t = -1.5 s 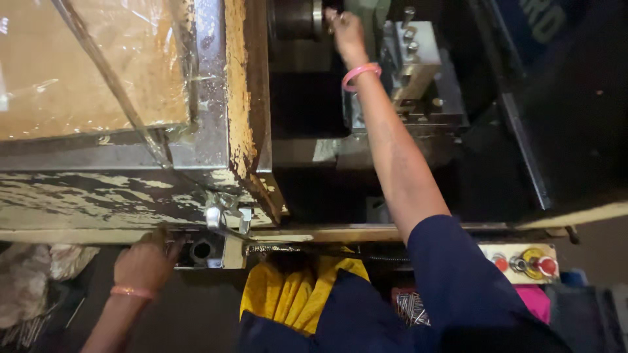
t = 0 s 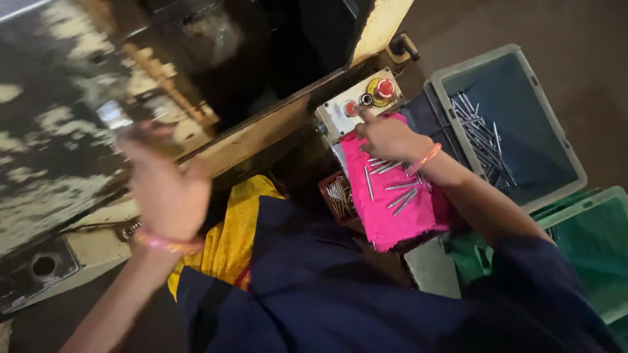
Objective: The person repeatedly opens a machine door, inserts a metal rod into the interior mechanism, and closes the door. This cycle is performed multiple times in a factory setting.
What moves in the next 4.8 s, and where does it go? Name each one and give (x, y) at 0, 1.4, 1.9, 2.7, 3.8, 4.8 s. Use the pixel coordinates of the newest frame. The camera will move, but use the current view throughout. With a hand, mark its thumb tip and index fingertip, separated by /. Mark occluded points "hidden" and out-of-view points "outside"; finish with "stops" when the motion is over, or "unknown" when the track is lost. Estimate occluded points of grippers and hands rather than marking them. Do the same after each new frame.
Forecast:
sliding machine door with peeling cream paint: (25, 108) (88, 44) stops
left hand: (188, 164)/(143, 127) outside outside outside outside outside
right hand: (364, 151)/(362, 139) (216, 0)/outside outside outside outside outside

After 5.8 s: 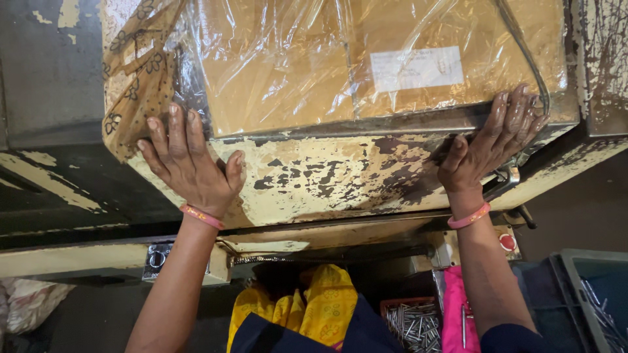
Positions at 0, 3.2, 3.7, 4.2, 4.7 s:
sliding machine door with peeling cream paint: (348, 129) (348, 129) (329, 111) (320, 96) (175, 126)
thin steel rod: hidden (452, 299) (454, 294) (469, 283) (446, 256)
left hand: (235, 149)/(191, 114) (314, 166)/(306, 137) (495, 188)/(491, 169) (511, 175)/(499, 176) (324, 185)/(321, 197)
right hand: (463, 138)/(499, 92) (451, 300)/(463, 300) (453, 306)/(461, 302) (463, 285)/(467, 281) (446, 261)/(442, 263)

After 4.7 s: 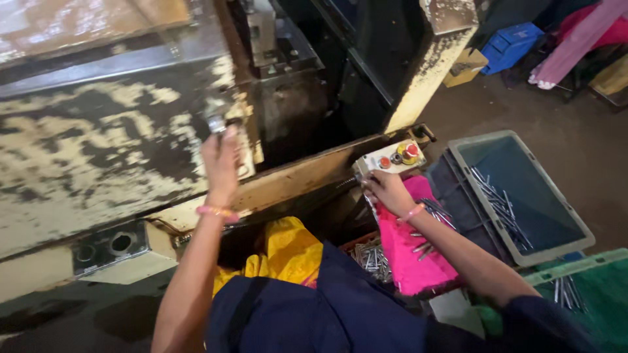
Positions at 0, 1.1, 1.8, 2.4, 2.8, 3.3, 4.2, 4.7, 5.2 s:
sliding machine door with peeling cream paint: (59, 98) outside outside outside outside outside stops
thin steel rod: (365, 179) (200, 19) (190, 9) (188, 14) hidden hidden hidden hidden (182, 16)
left hand: (233, 131)/(236, 145) (170, 186)/(172, 188) (164, 199)/(171, 203) (172, 196)/(175, 196) (172, 197)/(179, 200) (137, 199)/(119, 201) (89, 299)/(102, 302) (93, 285)/(94, 295) (97, 256)/(74, 259)
right hand: (365, 183)/(364, 186) (188, 18)/(192, 14) (213, 8)/(197, 14) (200, 5)/(195, 16) (196, 8)/(193, 16) (180, 18)/(177, 24) (182, 16)/(184, 27) (182, 18)/(182, 30) (181, 14)/(190, 31)

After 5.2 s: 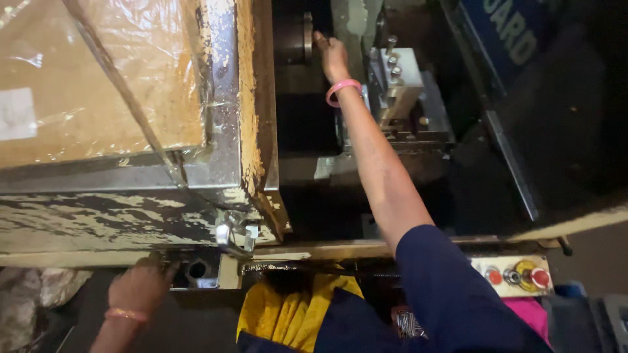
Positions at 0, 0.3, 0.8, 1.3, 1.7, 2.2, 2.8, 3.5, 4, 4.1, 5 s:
sliding machine door with peeling cream paint: (74, 176) (74, 176) (235, 215) (249, 208) (325, 203) (358, 163) (346, 173) stops
left hand: (177, 265)/(160, 259) (223, 254)/(212, 238) (238, 250)/(195, 225) (262, 255)/(223, 222) (388, 264)/(371, 224) (529, 262)/(508, 200) (381, 257)/(383, 216) (210, 168)/(131, 130) (210, 183)/(129, 145) (207, 182)/(125, 148) (218, 180)/(142, 145)
right hand: (317, 32)/(320, 48) (331, 102)/(331, 100) (458, 231)/(451, 229) (545, 293)/(537, 275) outside (479, 322)/(483, 301) (476, 309)/(488, 299) (501, 160)/(606, 112) (502, 173)/(605, 108) (504, 172)/(606, 108) (517, 180)/(605, 120)

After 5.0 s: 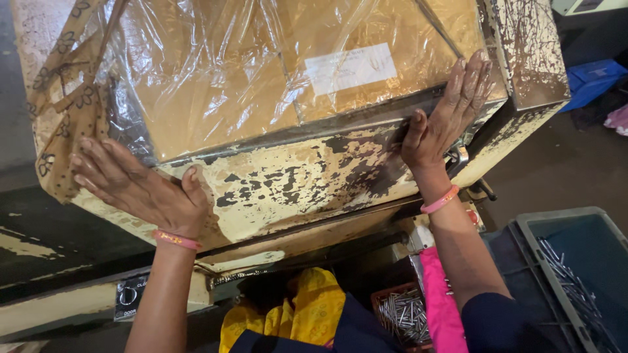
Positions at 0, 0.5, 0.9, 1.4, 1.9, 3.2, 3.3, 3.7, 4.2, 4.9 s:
left hand: (187, 167)/(106, 142) (190, 165)/(111, 139) (188, 163)/(117, 134) stops

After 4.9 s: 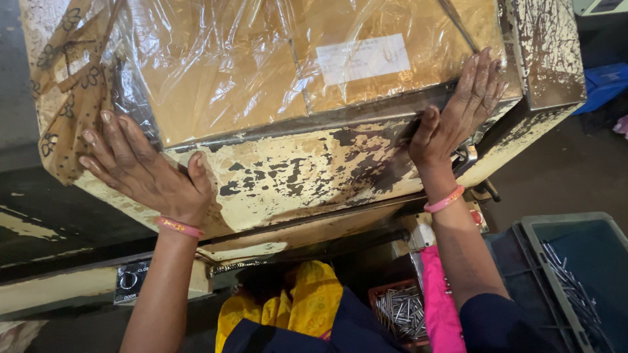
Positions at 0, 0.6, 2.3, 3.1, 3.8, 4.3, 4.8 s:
sliding machine door with peeling cream paint: (307, 125) (307, 125) (307, 125) (306, 116) (170, 147) (71, 154) (43, 145)
thin steel rod: hidden hidden hidden (465, 215) (399, 196) (305, 87) (277, 33)
right hand: (436, 108)/(471, 57) (437, 108)/(471, 57) (439, 243)/(437, 240) (469, 225)/(458, 216) (402, 201)/(400, 195) (298, 89)/(299, 84) (267, 26)/(274, 25)

